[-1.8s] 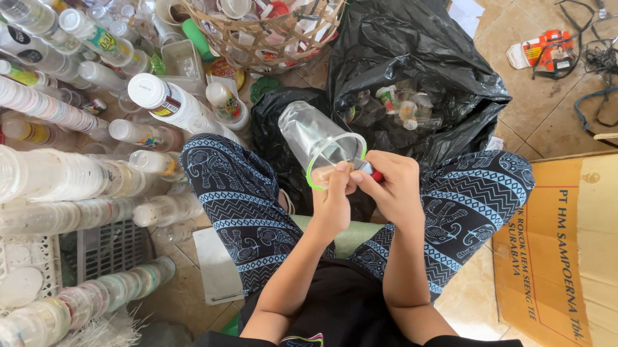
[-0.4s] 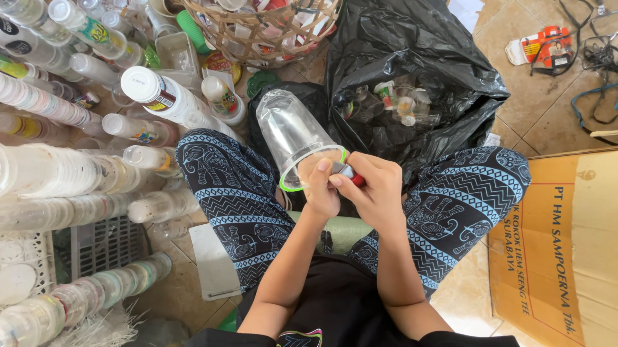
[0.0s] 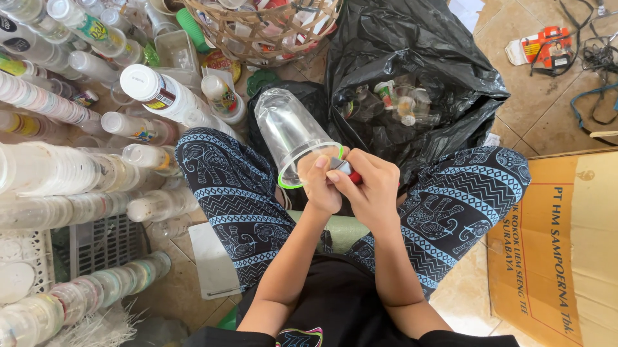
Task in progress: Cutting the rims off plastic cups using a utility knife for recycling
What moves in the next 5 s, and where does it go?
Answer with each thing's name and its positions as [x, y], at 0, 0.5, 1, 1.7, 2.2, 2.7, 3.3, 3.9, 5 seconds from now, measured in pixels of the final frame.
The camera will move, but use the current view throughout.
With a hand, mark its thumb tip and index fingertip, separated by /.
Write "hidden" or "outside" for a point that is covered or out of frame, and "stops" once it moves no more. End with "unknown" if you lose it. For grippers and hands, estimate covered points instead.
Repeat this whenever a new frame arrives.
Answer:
clear plastic cup with green rim: [296, 135] [313, 117] [322, 123] [322, 122] [317, 125] [315, 126] [312, 125] [307, 112] [309, 111]
red utility knife: [351, 174] [358, 163] [369, 167] [362, 170] [364, 167] [366, 167] [367, 158] [376, 158] [377, 159]
left hand: [326, 161]/[344, 166] [335, 143]/[338, 174] [342, 148]/[351, 176] [339, 146]/[333, 177] [340, 148]/[336, 180] [336, 149]/[332, 181] [335, 143]/[332, 180] [331, 134]/[332, 171] [334, 133]/[338, 168]
right hand: [327, 170]/[350, 183] [338, 158]/[350, 171] [343, 163]/[363, 173] [338, 165]/[353, 173] [341, 165]/[355, 173] [345, 161]/[364, 176] [350, 148]/[361, 169] [350, 142]/[348, 140] [349, 144]/[345, 140]

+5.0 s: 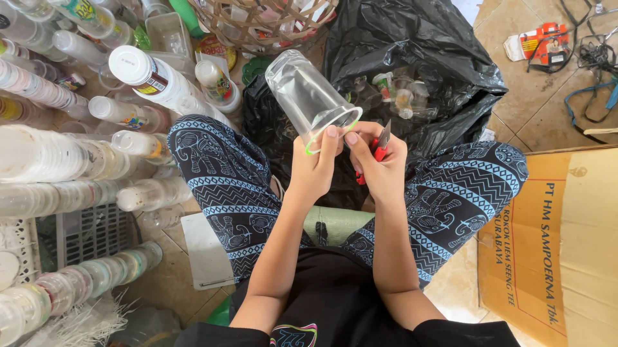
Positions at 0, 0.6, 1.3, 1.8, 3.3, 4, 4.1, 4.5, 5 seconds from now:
clear plastic cup with green rim: [309, 99] [312, 96] [313, 102] [321, 103] [356, 72] [351, 85] [345, 95] [322, 95] [303, 95]
red utility knife: [378, 151] [380, 153] [386, 158] [390, 158] [394, 167] [387, 164] [385, 166] [371, 162] [361, 152]
left hand: [335, 123]/[338, 160] [330, 123]/[340, 158] [334, 130]/[327, 171] [340, 134]/[331, 177] [352, 131]/[339, 132] [364, 148]/[347, 154] [362, 148]/[345, 157] [347, 140]/[331, 155] [324, 125]/[319, 142]
right hand: [349, 135]/[346, 130] [350, 137]/[347, 133] [359, 141]/[352, 138] [369, 139]/[359, 128] [414, 152]/[405, 125] [365, 166]/[365, 157] [363, 166]/[363, 159] [349, 159]/[349, 149] [341, 148]/[357, 139]

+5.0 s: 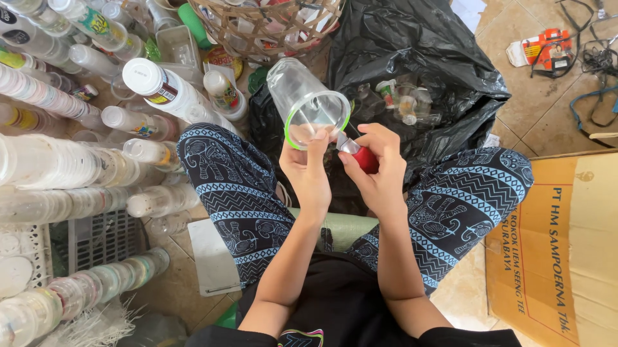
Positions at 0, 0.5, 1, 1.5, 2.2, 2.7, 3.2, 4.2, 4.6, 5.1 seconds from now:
clear plastic cup with green rim: [305, 102] [327, 94] [310, 109] [274, 115] [328, 69] [344, 58] [340, 73] [330, 100] [316, 95] [345, 101]
red utility knife: [362, 156] [373, 161] [399, 156] [366, 124] [380, 136] [381, 146] [380, 147] [381, 122] [389, 133] [394, 130]
left hand: [326, 131]/[321, 147] [326, 126]/[336, 148] [314, 135]/[320, 154] [284, 142]/[292, 162] [322, 107]/[333, 118] [337, 97]/[356, 121] [342, 106]/[358, 133] [326, 130]/[337, 154] [319, 122]/[334, 142] [340, 124]/[343, 148]
right hand: [343, 153]/[358, 144] [358, 161]/[363, 157] [427, 136]/[415, 119] [346, 146]/[347, 115] [380, 146]/[366, 130] [374, 153]/[385, 123] [367, 148]/[370, 126] [372, 122]/[372, 117] [379, 131]/[378, 118] [372, 128]/[390, 102]

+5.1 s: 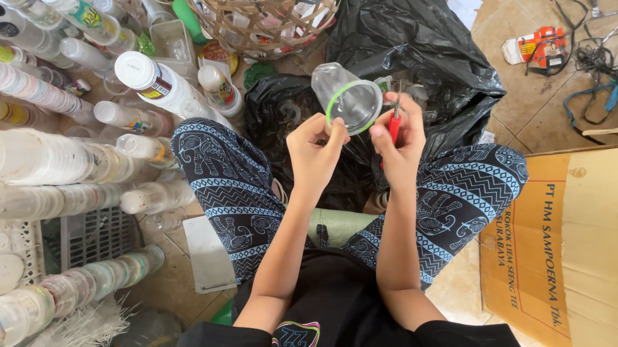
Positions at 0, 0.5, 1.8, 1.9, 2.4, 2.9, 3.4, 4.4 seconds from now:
clear plastic cup with green rim: [345, 97] [349, 108] [327, 110] [315, 117] [292, 128] [294, 119] [294, 118] [282, 140]
red utility knife: [394, 127] [397, 130] [379, 166] [374, 173] [361, 173] [356, 168] [344, 164] [333, 180]
left hand: [339, 120]/[342, 145] [325, 108]/[359, 100] [362, 138]/[296, 51] [361, 133]/[281, 60] [315, 128]/[249, 84] [311, 114]/[257, 77] [311, 111]/[261, 84] [294, 142]/[244, 96]
right hand: [372, 125]/[390, 99] [382, 121]/[383, 113] [374, 172]/[377, 155] [371, 180]/[364, 162] [359, 183]/[349, 166] [357, 176]/[352, 150] [343, 172]/[346, 144] [329, 188]/[327, 168]

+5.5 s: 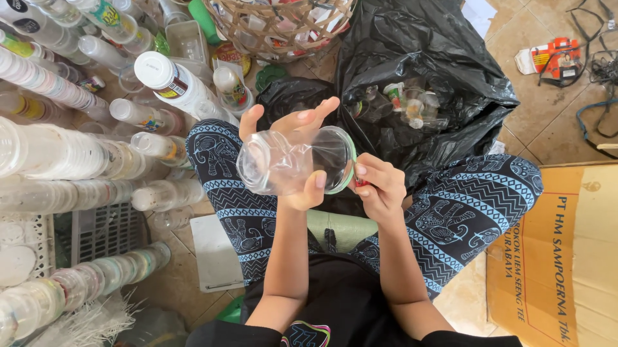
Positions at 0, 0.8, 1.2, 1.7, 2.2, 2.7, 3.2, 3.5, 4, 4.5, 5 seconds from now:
clear plastic cup with green rim: [295, 161] [314, 150] [315, 147] [312, 145] [314, 145] [328, 148] [298, 116] [308, 106] [314, 109] [318, 113] [305, 110]
red utility knife: [359, 180] [377, 175] [366, 170] [362, 174] [364, 175] [359, 155] [355, 163] [386, 147] [391, 142] [389, 149] [397, 139]
left hand: [335, 169]/[270, 112] [341, 157]/[304, 117] [340, 157]/[295, 102] [335, 154]/[291, 101] [341, 149]/[291, 100] [352, 149]/[300, 102] [275, 109]/[287, 85] [279, 110]/[303, 76] [300, 103]/[313, 83] [292, 101]/[323, 90] [274, 111]/[311, 82]
right hand: [362, 187]/[355, 165] [381, 182]/[373, 162] [380, 168]/[375, 139] [379, 173]/[369, 153] [383, 167]/[369, 153] [375, 138]/[366, 118] [361, 151]/[357, 121] [380, 142]/[406, 105] [357, 138]/[414, 97] [358, 140]/[393, 112] [367, 129]/[393, 113]

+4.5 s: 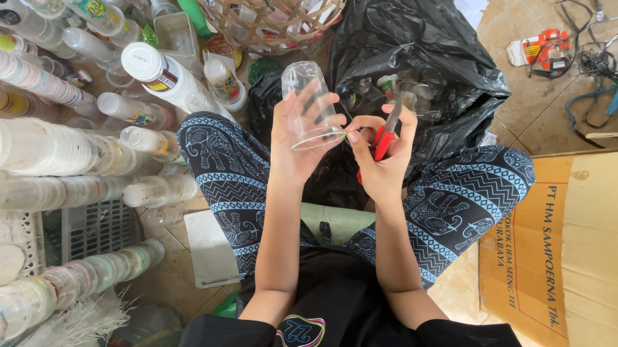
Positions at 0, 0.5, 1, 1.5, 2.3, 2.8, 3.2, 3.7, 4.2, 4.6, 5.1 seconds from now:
clear plastic cup with green rim: [312, 105] [298, 102] [321, 110] [344, 97] [293, 110] [286, 116] [291, 117] [298, 116] [305, 117] [301, 113] [290, 113]
red utility knife: [384, 141] [392, 131] [383, 137] [392, 137] [358, 167] [354, 159] [357, 161] [365, 153] [374, 143] [371, 136] [346, 154]
left hand: [285, 93]/[317, 81] [267, 103]/[305, 73] [290, 98]/[326, 88] [340, 127]/[336, 76] [286, 142]/[295, 62] [258, 116]/[280, 76] [255, 118]/[289, 80] [275, 101]/[302, 90] [289, 99]/[313, 95] [283, 97]/[306, 95] [279, 105]/[293, 94]
right hand: [353, 133]/[388, 103] [362, 121]/[388, 104] [353, 133]/[368, 117] [374, 125]/[380, 116] [346, 180]/[336, 160] [338, 172]/[324, 166] [341, 172]/[327, 166] [345, 163]/[332, 153] [352, 151]/[343, 141] [351, 147]/[341, 136] [336, 165]/[324, 157]

